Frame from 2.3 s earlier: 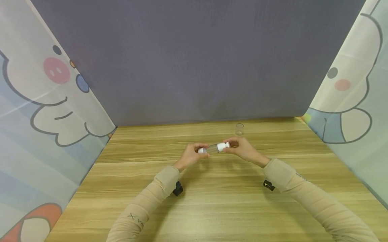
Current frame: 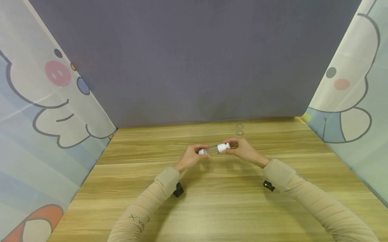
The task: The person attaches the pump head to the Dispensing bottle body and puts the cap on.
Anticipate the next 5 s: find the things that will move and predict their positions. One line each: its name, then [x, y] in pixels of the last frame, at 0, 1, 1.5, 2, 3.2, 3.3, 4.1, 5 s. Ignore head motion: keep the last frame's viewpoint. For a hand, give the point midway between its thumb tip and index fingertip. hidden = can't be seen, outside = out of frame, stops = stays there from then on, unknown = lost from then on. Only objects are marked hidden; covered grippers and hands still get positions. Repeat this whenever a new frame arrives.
white pump head: [224, 147] [224, 148] [223, 148] [223, 147] [216, 147] stops
right hand: [223, 149] [224, 149] [223, 149] [222, 150] [246, 128] [245, 128] [239, 130] [236, 122]

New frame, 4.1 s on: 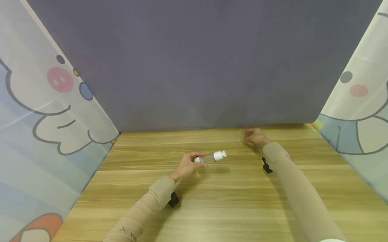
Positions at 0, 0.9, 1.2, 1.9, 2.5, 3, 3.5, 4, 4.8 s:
clear dispensing bottle body with white base: [206, 159] [207, 157] [206, 156] [205, 153] [207, 153] [209, 153] [211, 156] [213, 158] [220, 157]
white pump head: [219, 155] [220, 153] [220, 152] [218, 148] [220, 146] [221, 145] [219, 145] [219, 146] [223, 144]
clear plastic cap: [246, 135] [241, 130] [237, 132] [231, 137] [227, 140] [222, 143] [219, 145] [218, 145] [223, 143]
left hand: [205, 162] [207, 161] [206, 161] [205, 157] [207, 156] [210, 157] [211, 159] [214, 161] [221, 158]
right hand: [245, 137] [241, 129] [238, 131] [232, 137] [228, 141] [225, 142] [220, 144] [219, 145] [223, 144]

